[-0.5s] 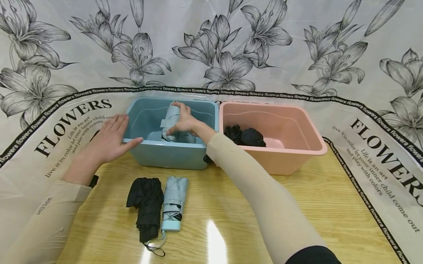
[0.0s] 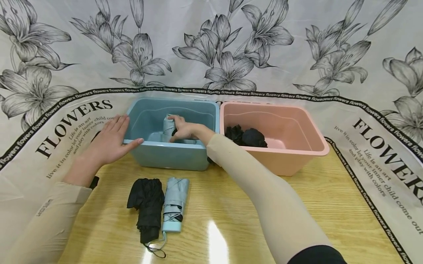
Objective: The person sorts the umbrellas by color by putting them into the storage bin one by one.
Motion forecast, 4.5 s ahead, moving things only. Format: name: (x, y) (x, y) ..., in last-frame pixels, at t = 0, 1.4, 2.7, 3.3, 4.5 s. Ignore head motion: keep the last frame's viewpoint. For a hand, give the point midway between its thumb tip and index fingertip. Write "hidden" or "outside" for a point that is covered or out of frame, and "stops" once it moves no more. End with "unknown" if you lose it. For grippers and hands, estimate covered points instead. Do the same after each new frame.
right hand: (175, 128) (180, 116) (231, 153) (198, 187) (182, 192)

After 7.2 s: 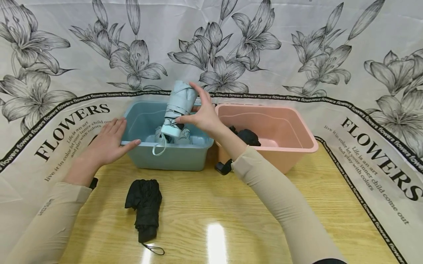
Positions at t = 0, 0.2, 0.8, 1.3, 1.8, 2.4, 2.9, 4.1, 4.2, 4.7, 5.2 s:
light blue folded umbrella: (178, 109) (175, 108) (170, 124) (169, 130) (169, 135) (173, 136) stops
right hand: (190, 101) (186, 100) (179, 117) (177, 128) (177, 133) (174, 132) (172, 126) (156, 174) (154, 181) (146, 199) (146, 199)

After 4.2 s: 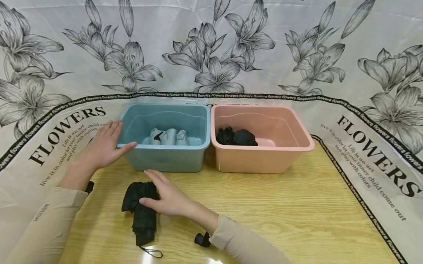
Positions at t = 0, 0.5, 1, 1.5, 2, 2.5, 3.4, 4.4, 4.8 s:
black folded umbrella: (143, 211) (141, 211) (141, 212) (141, 216) (145, 212) (151, 200) (199, 153) (280, 114) (273, 124)
right hand: (150, 183) (142, 202) (143, 201) (141, 204) (144, 204) (151, 191) (203, 145) (287, 105) (276, 117)

